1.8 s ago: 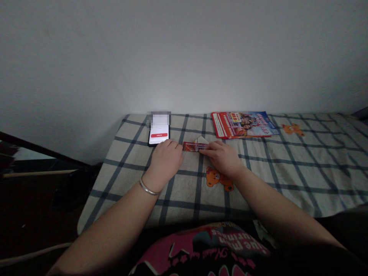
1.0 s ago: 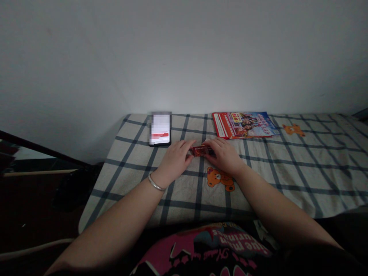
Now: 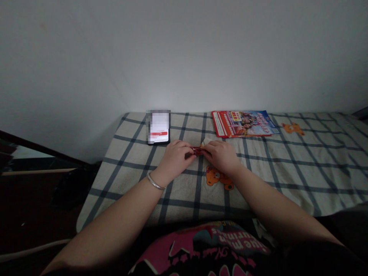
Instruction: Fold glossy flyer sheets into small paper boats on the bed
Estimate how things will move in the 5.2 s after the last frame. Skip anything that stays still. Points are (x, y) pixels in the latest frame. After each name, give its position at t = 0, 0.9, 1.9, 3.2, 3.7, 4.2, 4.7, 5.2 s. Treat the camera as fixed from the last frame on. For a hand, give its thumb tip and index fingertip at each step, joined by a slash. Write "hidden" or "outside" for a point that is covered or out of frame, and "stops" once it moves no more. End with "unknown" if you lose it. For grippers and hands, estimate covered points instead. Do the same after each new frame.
left hand: (194, 156)/(194, 156) (194, 152)/(191, 154) (197, 157)/(205, 155) (195, 153)/(199, 150) (194, 153)/(198, 150) (192, 154)/(198, 150) (192, 153)/(193, 151) (192, 153)/(195, 151)
right hand: (203, 152)/(205, 153) (201, 151)/(203, 149) (209, 148)/(208, 147) (207, 153)/(200, 152) (208, 153)/(201, 152) (217, 149)/(210, 149) (222, 148)/(215, 149) (214, 146)/(209, 142)

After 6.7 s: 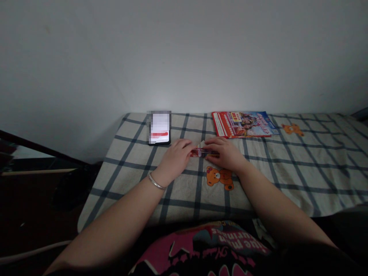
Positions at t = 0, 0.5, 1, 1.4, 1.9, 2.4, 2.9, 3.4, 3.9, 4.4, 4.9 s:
left hand: (190, 152)/(197, 148) (195, 155)/(197, 153) (199, 151)/(198, 151) (192, 146)/(193, 149) (186, 145)/(189, 146) (195, 150)/(196, 151) (193, 149)/(194, 152) (184, 148)/(187, 149) (187, 143)/(187, 139) (190, 150)/(195, 143) (193, 156)/(197, 151)
right hand: (207, 157)/(203, 150) (207, 153)/(206, 153) (206, 151)/(206, 153) (215, 148)/(214, 151) (222, 145)/(222, 147) (208, 151)/(205, 150) (209, 151)/(206, 152) (217, 145)/(216, 147) (214, 149)/(212, 150) (214, 148)/(208, 139) (217, 147)/(213, 148)

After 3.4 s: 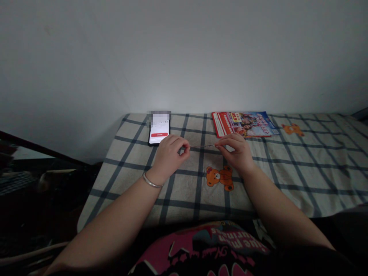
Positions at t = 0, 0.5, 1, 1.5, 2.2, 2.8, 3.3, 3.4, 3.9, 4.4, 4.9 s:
left hand: (184, 148)/(186, 150) (187, 143)/(187, 140) (190, 151)/(195, 143) (193, 156)/(197, 151) (195, 159)/(196, 151) (193, 156)/(192, 153) (188, 150)/(189, 145) (188, 150)/(189, 145) (189, 151)/(192, 146) (187, 157)/(198, 151) (194, 158)/(195, 154)
right hand: (217, 145)/(216, 148) (214, 149)/(212, 150) (214, 148)/(208, 140) (217, 147)/(213, 149) (219, 149)/(214, 149) (215, 152)/(209, 150) (203, 160)/(198, 155) (202, 160)/(197, 156) (202, 161)/(195, 158) (205, 154)/(202, 154) (203, 157)/(201, 157)

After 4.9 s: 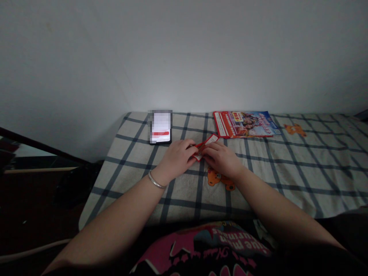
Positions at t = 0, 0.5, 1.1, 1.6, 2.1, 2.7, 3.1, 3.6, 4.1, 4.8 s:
left hand: (195, 157)/(196, 153) (195, 157)/(194, 156) (190, 159)/(193, 155) (190, 160)/(192, 158) (190, 162)/(191, 159) (189, 159)/(190, 160) (190, 159)/(191, 159) (189, 159)/(189, 159) (194, 157)/(193, 157) (194, 159)/(197, 154)
right hand: (205, 157)/(202, 156) (201, 157)/(202, 157) (199, 154)/(200, 155) (200, 153)/(201, 154) (205, 161)/(198, 158) (205, 161)/(197, 157) (207, 159)/(200, 156) (211, 158)/(203, 156) (205, 161)/(197, 157) (218, 143)/(215, 142)

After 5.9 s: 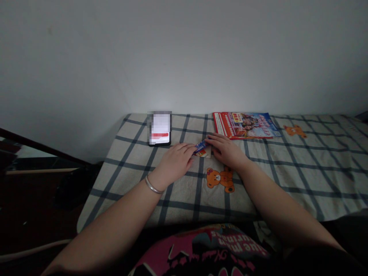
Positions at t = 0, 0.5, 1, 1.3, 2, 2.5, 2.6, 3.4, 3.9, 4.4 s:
folded glossy flyer sheet: (201, 148) (200, 154) (201, 151) (198, 149) (199, 145) (194, 144) (190, 144) (190, 149) stops
left hand: (192, 159)/(198, 149) (193, 160)/(196, 152) (187, 154)/(194, 150) (189, 152)/(190, 147) (189, 154)/(195, 150) (198, 158)/(195, 160) (199, 159)/(196, 160) (194, 159)/(197, 159) (193, 160)/(201, 156) (195, 163)/(202, 159)
right hand: (214, 149)/(204, 141) (207, 157)/(204, 148) (209, 155)/(204, 148) (209, 153)/(205, 150) (207, 153)/(203, 152) (202, 167)/(198, 153) (203, 163)/(201, 156) (203, 156)/(206, 156) (205, 155)/(208, 155) (212, 151)/(208, 153)

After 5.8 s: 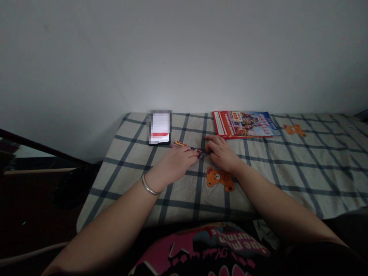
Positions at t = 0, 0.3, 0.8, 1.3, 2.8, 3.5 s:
folded glossy flyer sheet: (190, 148) (190, 148) (195, 152) (193, 153) (198, 152) (196, 155)
left hand: (190, 160)/(197, 160) (191, 160)/(196, 157) (193, 156)/(196, 148) (191, 151)/(192, 144) (194, 162)/(201, 155) (196, 159)/(198, 151)
right hand: (213, 153)/(207, 153) (205, 154)/(207, 152) (203, 154)/(203, 150) (206, 152)/(206, 154) (208, 153)/(202, 145) (204, 169)/(198, 148)

